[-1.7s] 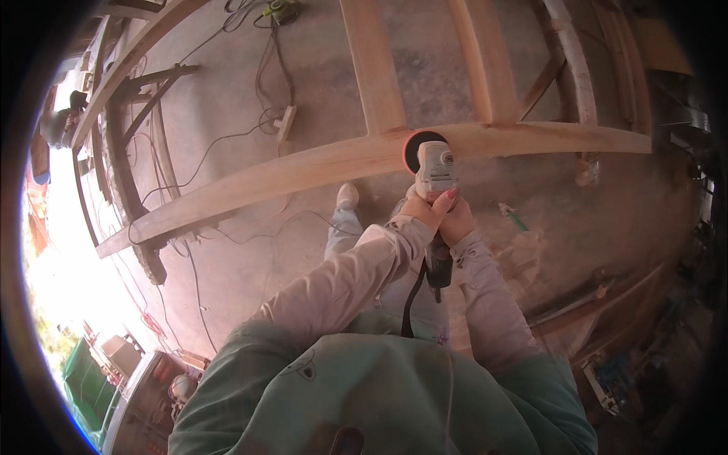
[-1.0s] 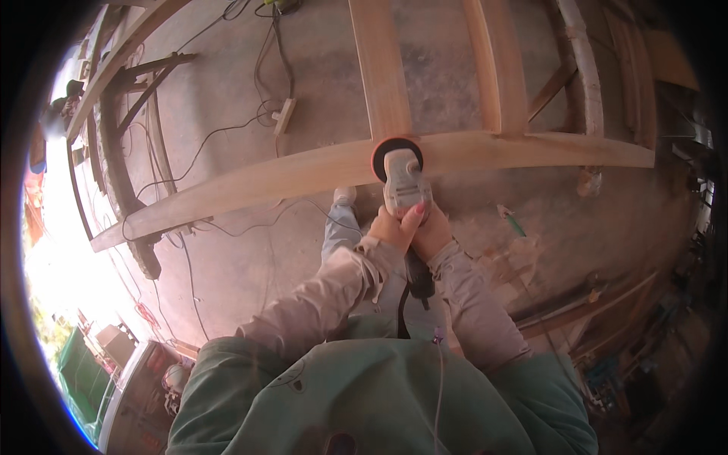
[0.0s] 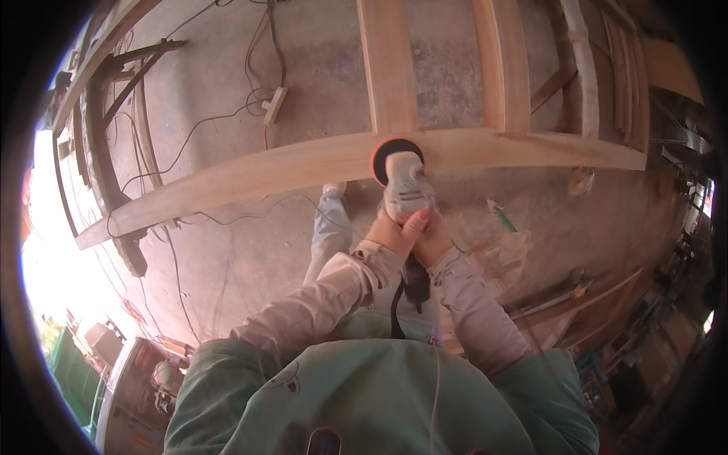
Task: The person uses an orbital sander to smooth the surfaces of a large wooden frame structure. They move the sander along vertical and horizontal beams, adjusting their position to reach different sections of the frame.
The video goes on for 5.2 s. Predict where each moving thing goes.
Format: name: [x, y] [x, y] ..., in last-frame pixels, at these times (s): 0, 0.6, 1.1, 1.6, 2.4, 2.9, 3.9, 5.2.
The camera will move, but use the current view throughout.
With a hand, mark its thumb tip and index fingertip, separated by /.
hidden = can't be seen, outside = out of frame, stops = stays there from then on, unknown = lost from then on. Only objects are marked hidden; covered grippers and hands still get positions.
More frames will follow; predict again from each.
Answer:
electric disc sander: [408, 205] [412, 198] [446, 214] [493, 191] [536, 180] [529, 189] [502, 191] [582, 192]
left hand: [424, 209]/[404, 203] [420, 201]/[398, 200] [459, 225]/[432, 217] [517, 197]/[501, 191] [540, 186]/[527, 187] [532, 200]/[517, 198] [513, 206]/[511, 204] [591, 198]/[586, 199]
right hand: [393, 214]/[404, 196] [395, 208]/[404, 193] [433, 230]/[440, 210] [485, 203]/[487, 190] [525, 190]/[523, 182] [519, 199]/[519, 189] [497, 207]/[497, 191] [577, 202]/[574, 194]

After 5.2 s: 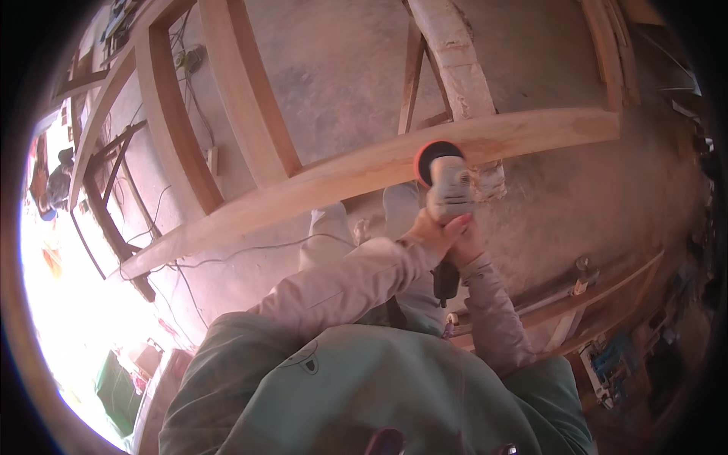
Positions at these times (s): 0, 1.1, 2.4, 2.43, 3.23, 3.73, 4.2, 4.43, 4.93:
electric disc sander: [449, 208] [411, 204] [500, 193] [487, 193] [403, 195] [441, 205] [561, 226] [583, 223] [586, 252]
black power cord: [279, 245] [279, 245] [279, 245] [279, 245] [279, 245] [279, 245] [267, 248] [275, 247] [252, 304]
left hand: [461, 216]/[461, 215] [417, 212]/[420, 207] [509, 200]/[503, 198] [504, 203]/[500, 201] [402, 206]/[407, 197] [455, 209]/[456, 204] [444, 303]/[439, 275] [210, 280]/[213, 268] [95, 375]/[89, 349]
right hand: [434, 225]/[439, 211] [394, 224]/[404, 205] [484, 206]/[486, 193] [475, 210]/[478, 194] [412, 210]/[422, 206] [437, 220]/[445, 202] [592, 216]/[586, 195] [617, 224]/[597, 198] [610, 254]/[599, 226]

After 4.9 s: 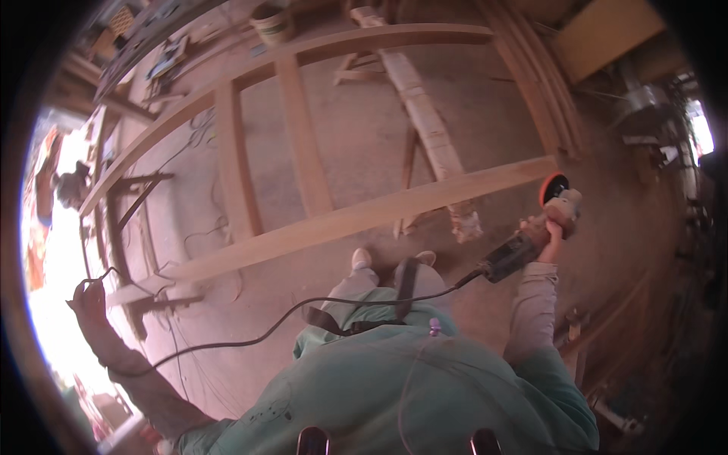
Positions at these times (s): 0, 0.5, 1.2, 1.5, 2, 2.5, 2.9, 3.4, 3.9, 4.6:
electric disc sander: [535, 231] [571, 270] [539, 218] [504, 214] [517, 207] [509, 213] [552, 204] [508, 211] [553, 196] [543, 203]
black power cord: [259, 339] [405, 295] [431, 230] stops
left hand: [74, 304]/[83, 281] [407, 243]/[406, 246] [506, 241]/[499, 236] [519, 215]/[501, 224] [526, 207]/[521, 210] [518, 213]/[512, 218] [563, 201]/[551, 212] [512, 209]/[503, 213] [559, 193]/[549, 201] [550, 203]/[544, 206]
right hand: [549, 221]/[538, 214] [576, 264]/[569, 262] [536, 225]/[531, 219] [504, 224]/[505, 219] [517, 214]/[514, 211] [512, 222]/[511, 219] [551, 211]/[547, 209] [512, 221]/[512, 217] [553, 202]/[549, 196] [543, 210]/[538, 206]

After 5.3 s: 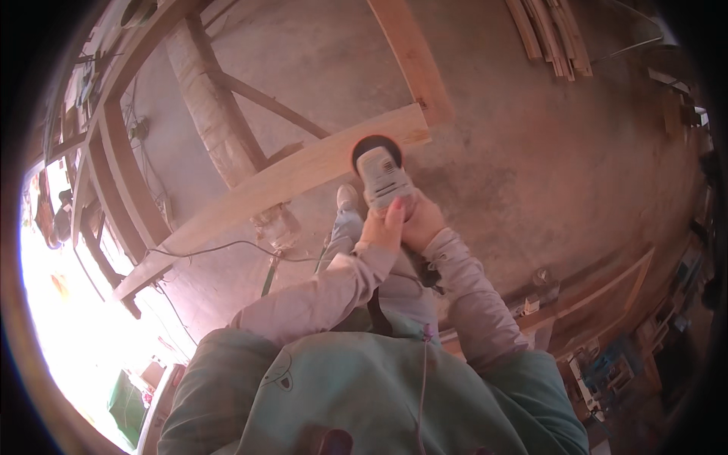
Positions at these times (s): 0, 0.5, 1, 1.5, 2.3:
electric disc sander: [390, 197] [422, 194] [448, 196] [445, 192] [342, 188]
left hand: [401, 201]/[406, 193] [436, 200]/[434, 196] [461, 199]/[439, 201] [456, 199]/[437, 202] [341, 185]/[346, 192]
right hand: [386, 215]/[399, 195] [411, 214]/[418, 194] [431, 214]/[436, 197] [435, 204]/[433, 195] [329, 208]/[332, 197]

